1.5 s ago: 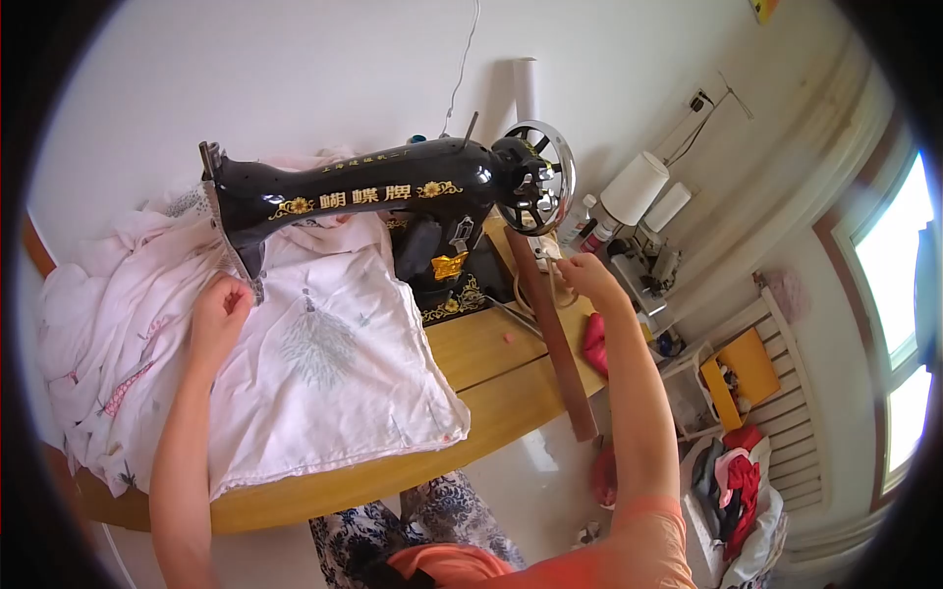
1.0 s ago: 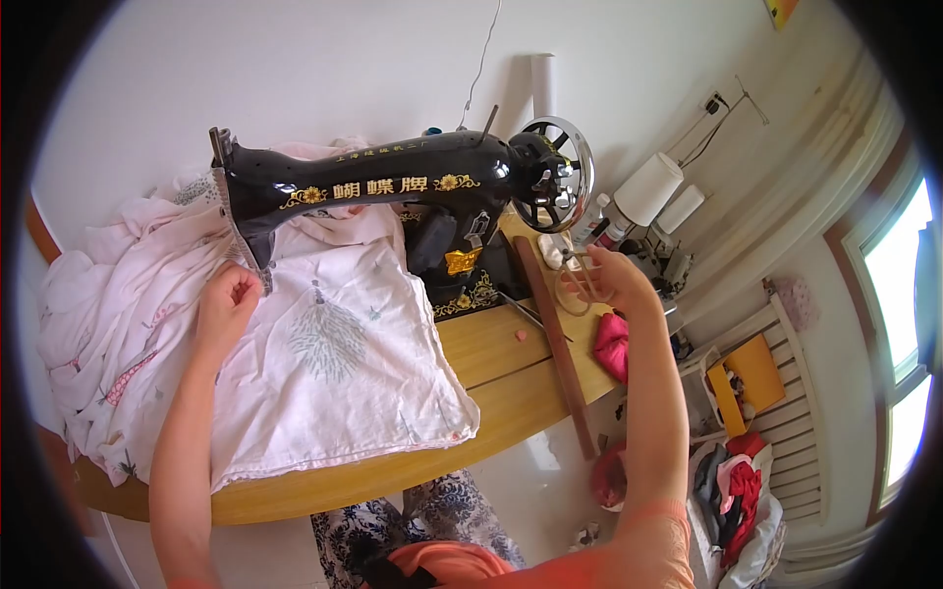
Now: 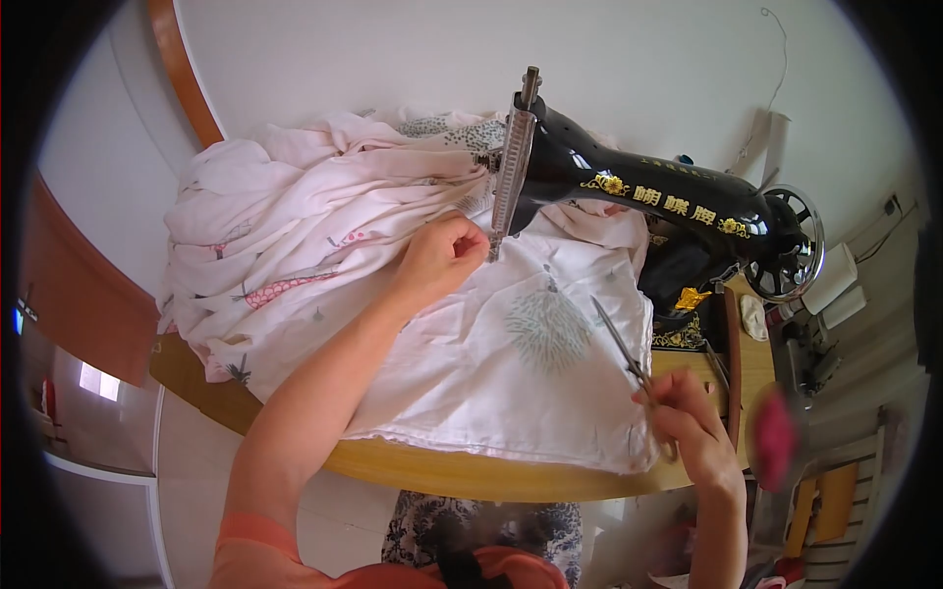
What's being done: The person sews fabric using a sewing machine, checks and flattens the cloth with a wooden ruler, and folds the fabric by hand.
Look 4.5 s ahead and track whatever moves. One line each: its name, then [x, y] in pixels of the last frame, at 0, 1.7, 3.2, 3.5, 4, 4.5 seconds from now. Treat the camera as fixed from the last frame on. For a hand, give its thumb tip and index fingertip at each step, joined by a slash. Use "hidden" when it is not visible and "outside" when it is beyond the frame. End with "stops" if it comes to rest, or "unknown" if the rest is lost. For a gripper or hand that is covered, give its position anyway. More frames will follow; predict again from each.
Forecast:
scissors with yellowish handles: [645, 383] [547, 302] [703, 409] [702, 408] [709, 412] [758, 423]
thin sewing thread: hidden [491, 248] [494, 255] [496, 249] [493, 219] [490, 185]
left hand: [484, 250]/[478, 249] [481, 251]/[479, 249] [491, 260]/[482, 243] [494, 254]/[487, 243] [423, 185]/[427, 186] [489, 185]/[483, 175]
right hand: [659, 409]/[647, 389] [547, 337]/[556, 292] [700, 440]/[716, 407] [701, 440]/[714, 407] [706, 440]/[724, 407] [748, 449]/[769, 417]

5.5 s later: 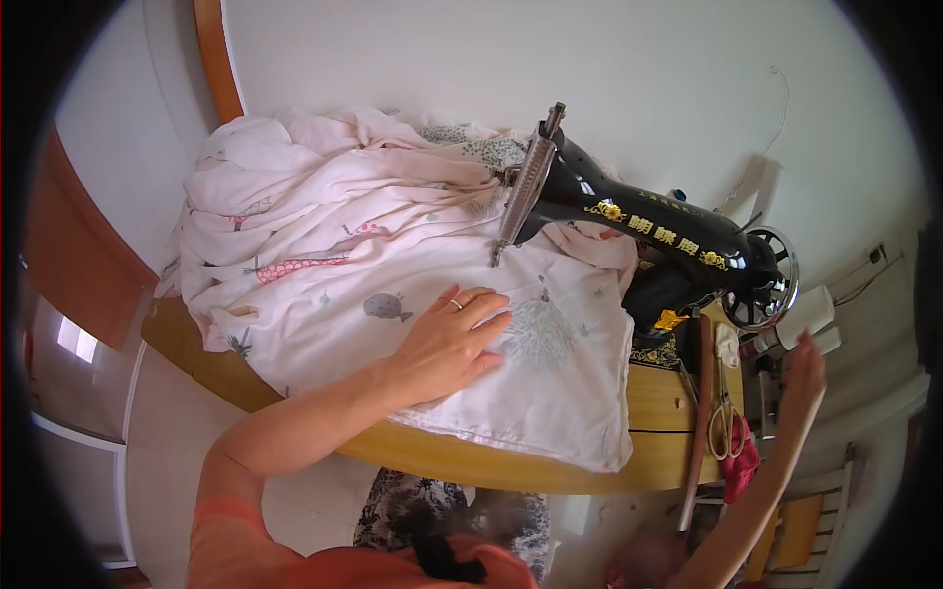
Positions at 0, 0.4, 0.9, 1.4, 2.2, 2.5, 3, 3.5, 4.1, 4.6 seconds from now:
thin sewing thread: hidden hidden hidden hidden [502, 260] [501, 252] hidden hidden hidden [482, 240]
right hand: [801, 344]/[805, 330] [795, 286]/[788, 288] [783, 313]/[771, 313] [767, 324]/[760, 320] [793, 292]/[781, 302] [792, 289]/[781, 297] [797, 267]/[785, 276] [797, 264]/[784, 273] [800, 263]/[798, 266] [792, 237]/[789, 261]

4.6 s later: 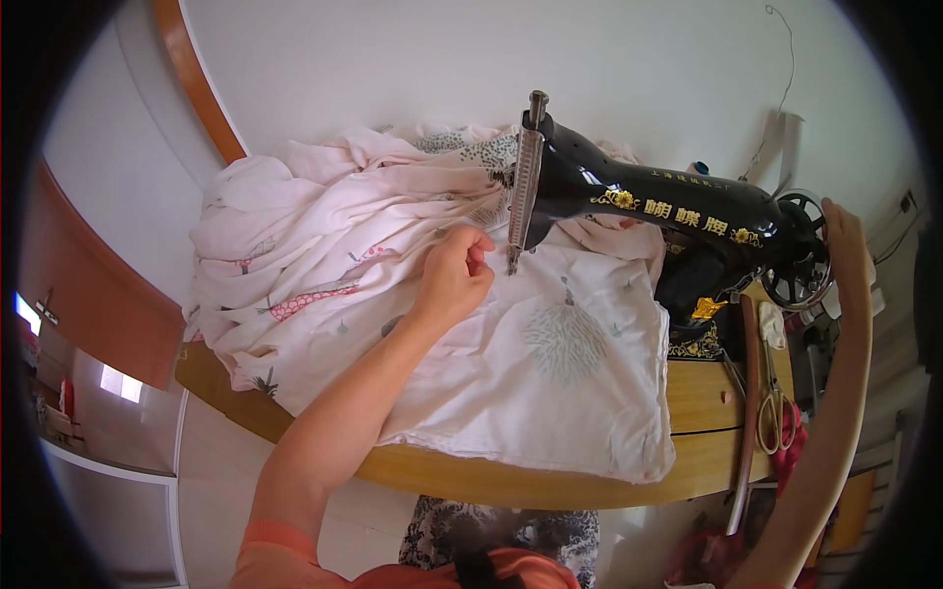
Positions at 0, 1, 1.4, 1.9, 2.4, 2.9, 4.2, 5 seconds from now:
thin sewing thread: [494, 247] hidden hidden hidden hidden hidden [523, 264] [523, 258]
left hand: [491, 259]/[489, 249] [510, 272]/[503, 263] [508, 268]/[503, 267] [508, 271]/[502, 271] [501, 275]/[497, 272] [499, 275]/[497, 271] [509, 258]/[505, 256] [499, 266]/[497, 264]
right hand: [825, 197]/[825, 225] [823, 288]/[814, 287] [821, 291]/[810, 292] [826, 280]/[814, 288] [669, 307]/[660, 299] [551, 209]/[538, 214] [543, 271]/[546, 270] [544, 264]/[546, 259]

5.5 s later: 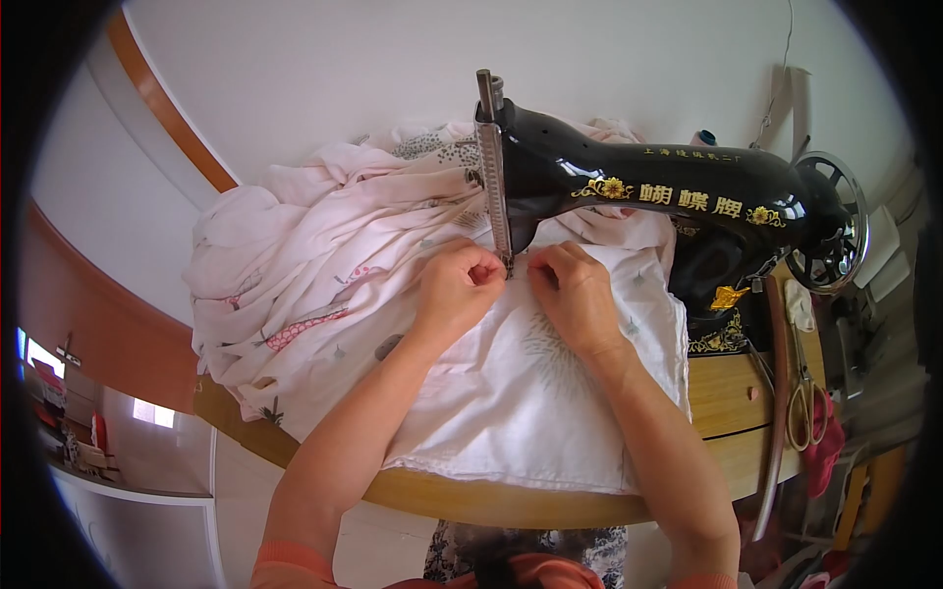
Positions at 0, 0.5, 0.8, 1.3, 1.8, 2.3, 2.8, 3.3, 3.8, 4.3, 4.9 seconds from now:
thin sewing thread: [519, 261] [515, 264] [518, 260] [521, 261] [520, 259] [518, 260] [521, 266] [513, 260] [508, 261] [504, 260] [502, 271]
left hand: [496, 274]/[496, 274] [497, 275]/[495, 273] [494, 270]/[491, 270] [492, 267]/[488, 268] [491, 265]/[487, 266] [491, 271]/[491, 268] [496, 271]/[495, 266] [483, 263]/[481, 261] stops
right hand: [540, 270]/[540, 267] [535, 269]/[532, 265] [539, 264]/[538, 262] [547, 271]/[547, 267] [546, 269]/[546, 267] [540, 263]/[540, 263] [547, 268]/[551, 267] [540, 267]/[540, 267] [524, 260]/[528, 257] [525, 269]/[533, 265] [512, 278]/[516, 274]

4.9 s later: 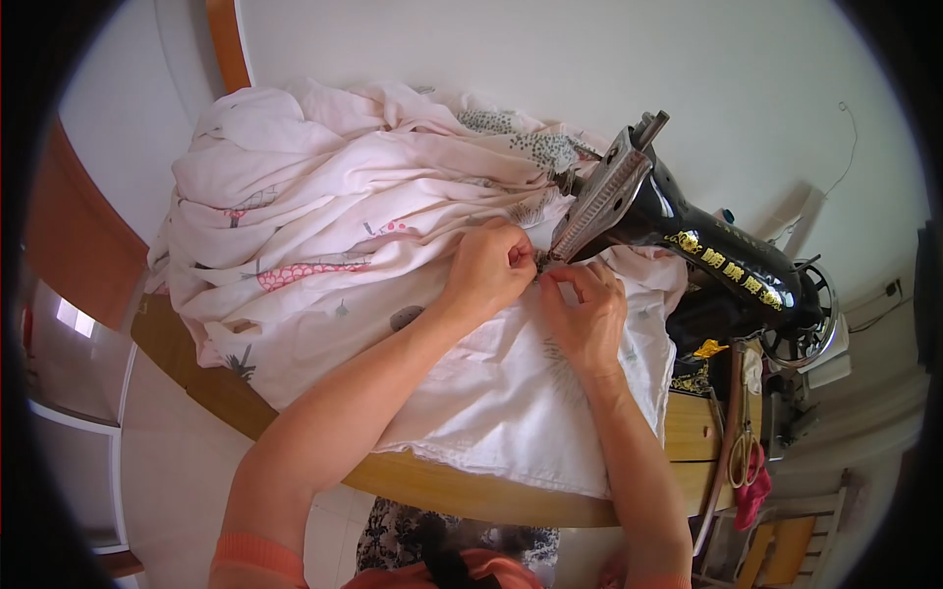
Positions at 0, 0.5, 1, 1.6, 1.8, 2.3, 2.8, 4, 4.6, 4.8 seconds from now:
thin sewing thread: [539, 272] [539, 271] [540, 271] [540, 270] [539, 271] [546, 269] [553, 263] [551, 262] [556, 262] [558, 261]
right hand: [549, 282]/[554, 279] [542, 279]/[555, 276] [549, 277]/[557, 277] [550, 282]/[554, 277] [549, 283]/[553, 277] [557, 276]/[562, 276] [568, 278]/[570, 278] [564, 273]/[566, 270] [579, 269]/[577, 267] [581, 269]/[579, 266]

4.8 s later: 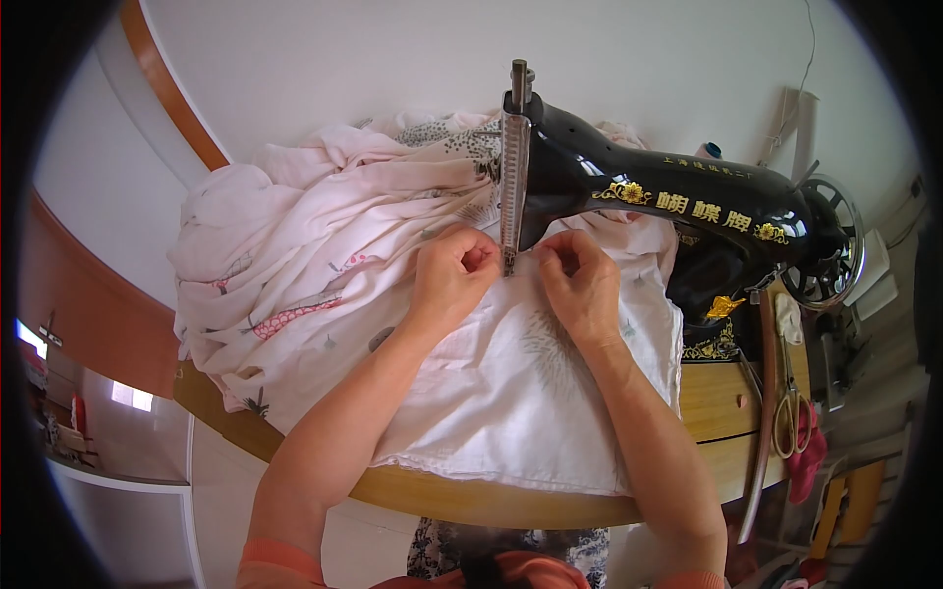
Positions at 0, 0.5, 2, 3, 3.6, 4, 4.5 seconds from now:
thin sewing thread: [523, 250] [519, 252] [507, 256] [508, 267] [509, 266] stops
right hand: [548, 253]/[548, 250] [545, 252]/[548, 249] [527, 271]/[518, 263] [528, 273]/[516, 265] [527, 272]/[523, 264] [520, 267]/[527, 264] [539, 268]/[543, 268]

